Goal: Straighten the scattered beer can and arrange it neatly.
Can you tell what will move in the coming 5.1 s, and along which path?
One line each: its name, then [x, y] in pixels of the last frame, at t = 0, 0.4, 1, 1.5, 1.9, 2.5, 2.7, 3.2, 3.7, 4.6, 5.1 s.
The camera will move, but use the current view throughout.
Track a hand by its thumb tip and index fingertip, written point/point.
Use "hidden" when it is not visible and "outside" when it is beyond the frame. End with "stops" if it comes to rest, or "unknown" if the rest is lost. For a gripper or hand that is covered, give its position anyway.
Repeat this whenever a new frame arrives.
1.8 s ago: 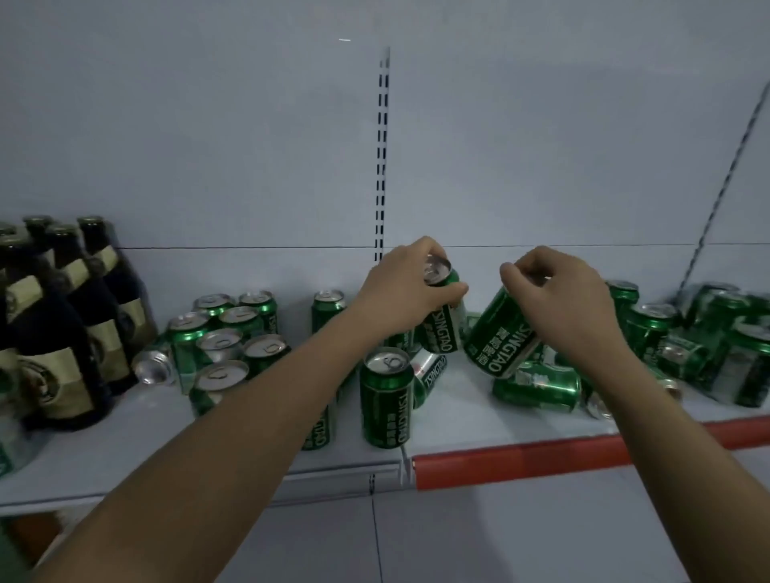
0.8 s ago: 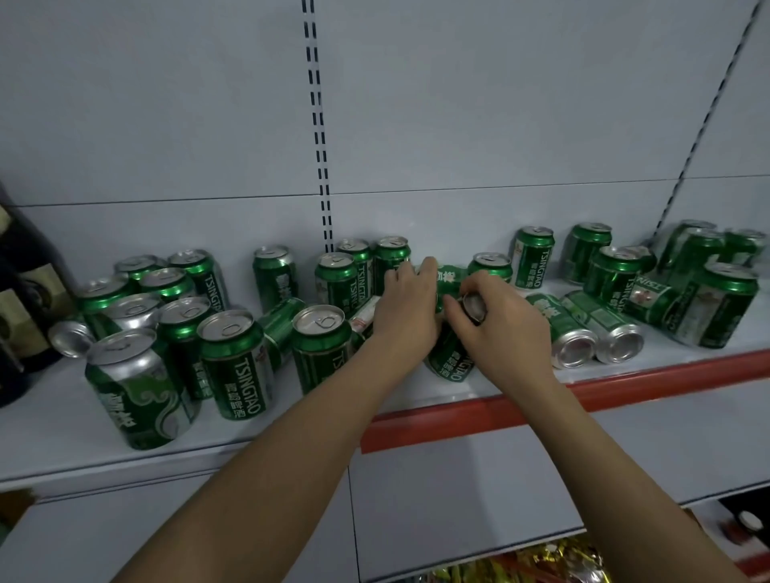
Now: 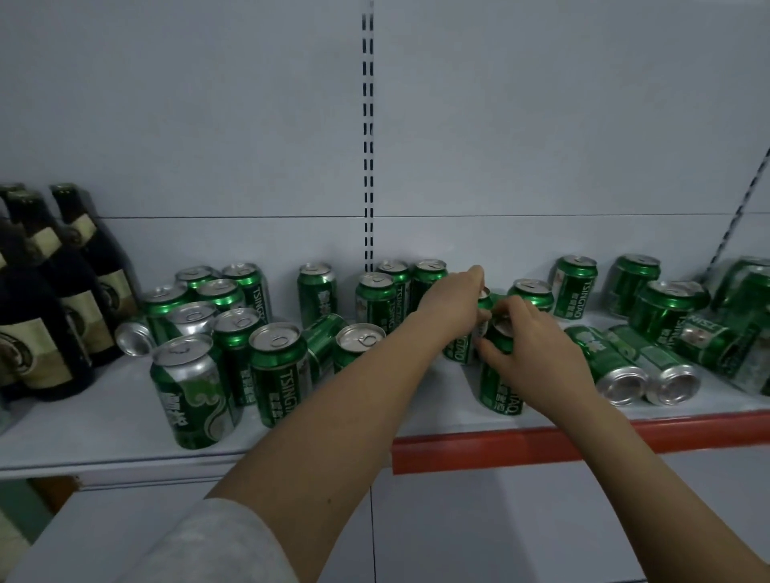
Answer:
green Tsingtao beer can: [136, 337] [136, 337] [136, 337] [136, 337] [140, 318] [144, 339] [125, 333] [127, 296] [114, 363] [135, 380] [135, 380]
green Sprite can: [196, 280] [196, 280] [196, 280] [196, 280] [196, 280] [196, 280] [196, 280] [196, 280] [196, 280] [196, 278] [175, 295]
left hand: [486, 312]/[476, 291] [463, 242]/[457, 230] [151, 256]/[161, 244] [144, 344]/[134, 312] [162, 363]/[143, 340] [157, 361]/[131, 322] [129, 353]/[84, 314] [117, 331]/[65, 287] [131, 380]/[56, 315] [188, 269]/[186, 255] [195, 278]/[166, 280]
right hand: [478, 338]/[497, 317] [493, 251]/[492, 251] [212, 236]/[211, 244] [134, 281]/[158, 286] [144, 274]/[159, 280] [166, 317]/[168, 315] [167, 315]/[169, 313] [88, 257]/[122, 242] [54, 374]/[65, 325] [202, 265]/[216, 265] [212, 272]/[212, 264]

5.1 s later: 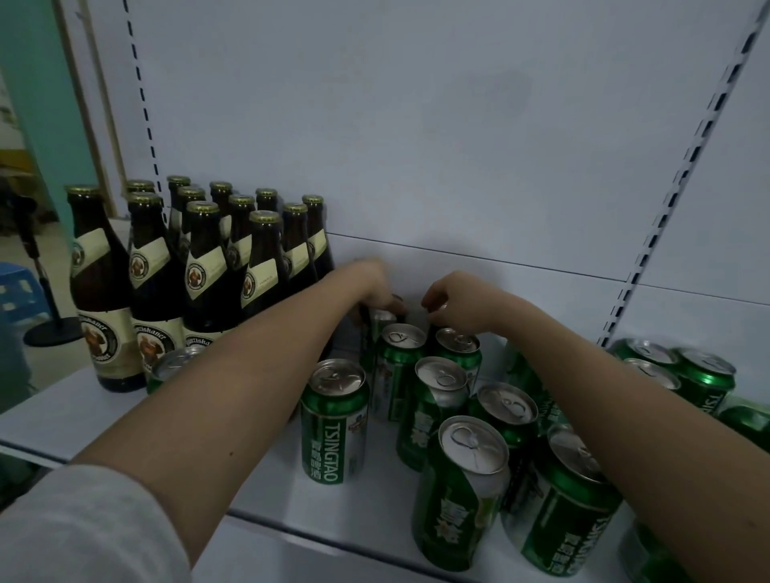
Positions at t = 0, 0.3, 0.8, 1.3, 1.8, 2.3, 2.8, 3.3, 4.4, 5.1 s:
green Tsingtao beer can: [334, 421] [334, 421] [334, 421] [334, 421] [334, 421] [334, 421] [334, 421] [334, 421] [341, 403] [328, 414]
green Sprite can: [383, 329] [371, 333] [369, 330] [360, 338] [362, 328] stops
green Tsingtao beer can: [449, 317] [450, 318] [453, 320] [443, 312] [438, 291] [432, 271] [496, 255] [469, 308] [276, 410] [256, 433]
left hand: [405, 314]/[371, 308] [401, 313]/[364, 299] [390, 322]/[369, 304] [386, 317]/[360, 294] [442, 243]/[431, 246] [442, 284]/[437, 227] [519, 257]/[509, 193] [525, 332]/[460, 214] [291, 439]/[263, 368] [351, 505]/[363, 447]
right hand: [432, 313]/[425, 302] [428, 311]/[419, 302] [442, 303]/[472, 310] [441, 294]/[449, 295] [445, 240]/[463, 258] [439, 223]/[447, 231] [507, 186]/[522, 209] [599, 320]/[587, 298] [325, 434]/[377, 376] [405, 570]/[388, 544]

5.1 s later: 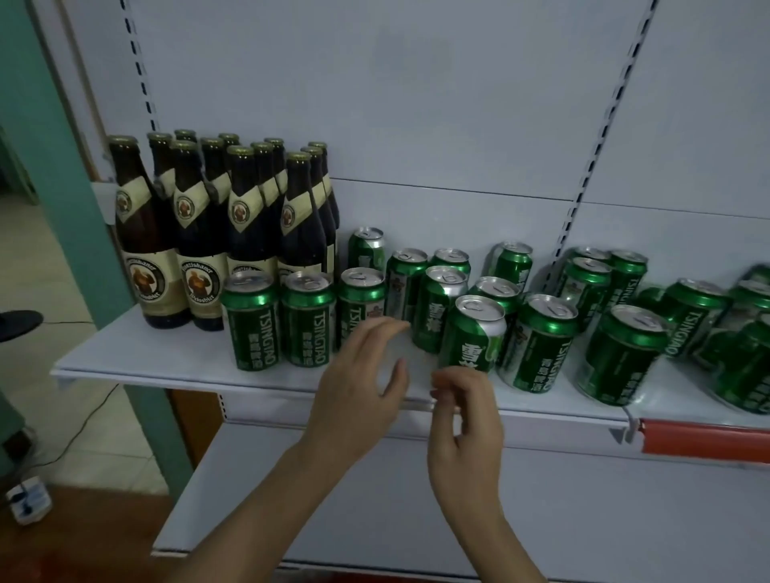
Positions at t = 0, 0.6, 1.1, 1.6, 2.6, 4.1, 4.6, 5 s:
green Sprite can: [472, 340] [475, 345] [513, 210] [455, 175] [400, 244] stops
green Sprite can: [438, 307] [438, 307] [438, 307] [438, 307] [438, 307] [444, 308] [457, 227] [461, 188]
left hand: [403, 356]/[405, 320] [475, 379]/[455, 315] [507, 252]/[498, 155] [455, 204]/[445, 129] [371, 257]/[369, 235] [447, 314]/[437, 277] [460, 208]/[442, 183] [467, 174]/[445, 161]
right hand: [445, 389]/[434, 371] [461, 348]/[503, 311] [520, 188]/[531, 151] [449, 162]/[464, 137] [401, 248]/[409, 236] [447, 296]/[451, 286] [476, 202]/[461, 197] [465, 247]/[471, 243]

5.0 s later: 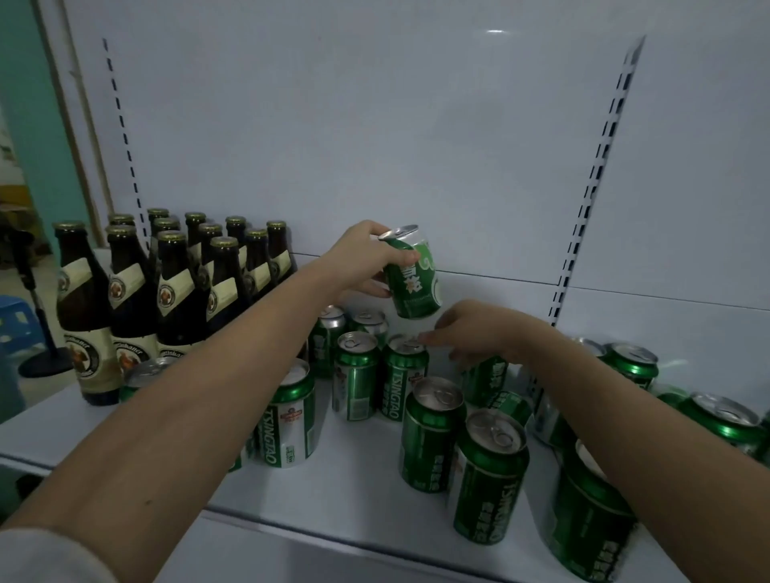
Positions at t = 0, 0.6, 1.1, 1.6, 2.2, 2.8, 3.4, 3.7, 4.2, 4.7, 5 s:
green Sprite can: [410, 273] [411, 294] [411, 312] [410, 325] [407, 353] stops
green Tsingtao beer can: [355, 376] [355, 376] [355, 376] [355, 376] [357, 391] [284, 284] [57, 371] [117, 398] [110, 395] stops
green Tsingtao beer can: [403, 377] [393, 385] [391, 389] [393, 400] [400, 393] [371, 334] [269, 465] [247, 463] [269, 427] stops
left hand: [416, 258]/[398, 242] [421, 307]/[408, 278] [415, 324]/[410, 298] [395, 333]/[404, 321] [377, 390]/[386, 346] [290, 250]/[295, 211] [75, 348]/[21, 311] [116, 377]/[84, 347] [65, 379]/[100, 356] [397, 456]/[401, 431] [464, 348]/[463, 337]
right hand: [412, 339]/[431, 330] [359, 373]/[362, 325] [354, 377]/[358, 321] [375, 381]/[355, 333] [397, 366]/[399, 342] [384, 258]/[377, 269] [242, 406]/[299, 387] [238, 422]/[287, 402] [269, 466]/[321, 410] [425, 471]/[413, 475] [575, 364]/[563, 360]

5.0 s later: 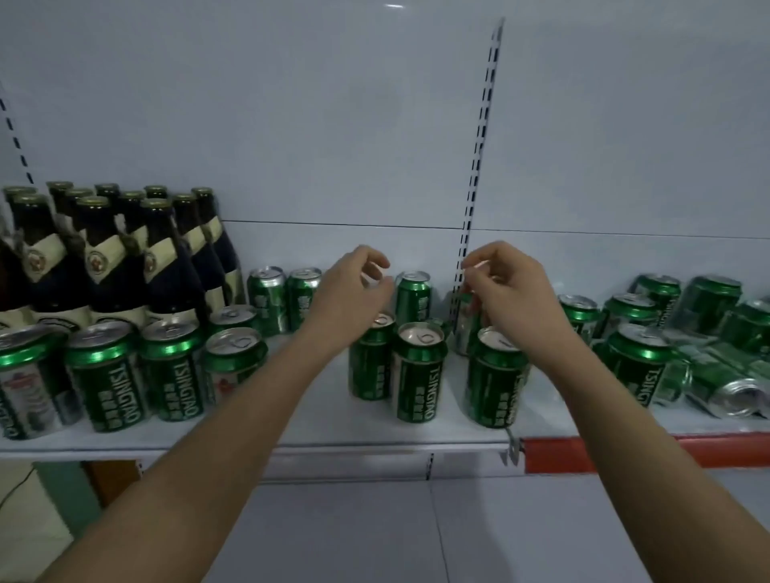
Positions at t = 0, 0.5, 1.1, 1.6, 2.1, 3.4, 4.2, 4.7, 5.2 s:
green Sprite can: [413, 297] [413, 297] [412, 305] [413, 253] [365, 261] [265, 315] stops
left hand: [390, 274]/[389, 266] [430, 279]/[416, 255] [426, 296]/[418, 271] [414, 236]/[416, 216] [374, 246]/[378, 222] [258, 315]/[264, 275] [401, 260]/[408, 258] [411, 268]/[419, 269] [471, 265]/[475, 258]
right hand: [470, 271]/[461, 268] [475, 267]/[473, 271] [448, 322]/[422, 315] [409, 264]/[415, 254] [357, 266]/[364, 246] [287, 319]/[282, 322] [445, 236]/[439, 249] [491, 272]/[473, 290] [503, 255]/[498, 258]

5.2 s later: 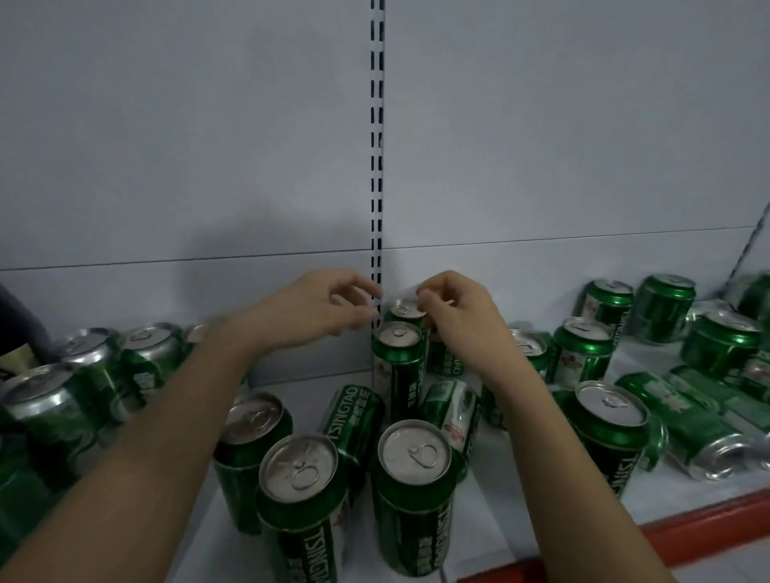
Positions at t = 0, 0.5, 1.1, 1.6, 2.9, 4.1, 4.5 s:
green Sprite can: hidden hidden [547, 348] [514, 346] [597, 244] [365, 251] [121, 321]
left hand: [378, 310]/[384, 296] [433, 301]/[443, 284] [539, 287]/[544, 284] [513, 354]/[512, 329] [601, 213]/[561, 191] [374, 188]/[370, 178] [124, 291]/[145, 226]
right hand: [423, 289]/[417, 293] [432, 292]/[423, 297] [627, 277]/[625, 294] [555, 339]/[541, 338] [614, 248]/[590, 251] [366, 262]/[369, 235] [106, 332]/[148, 281]

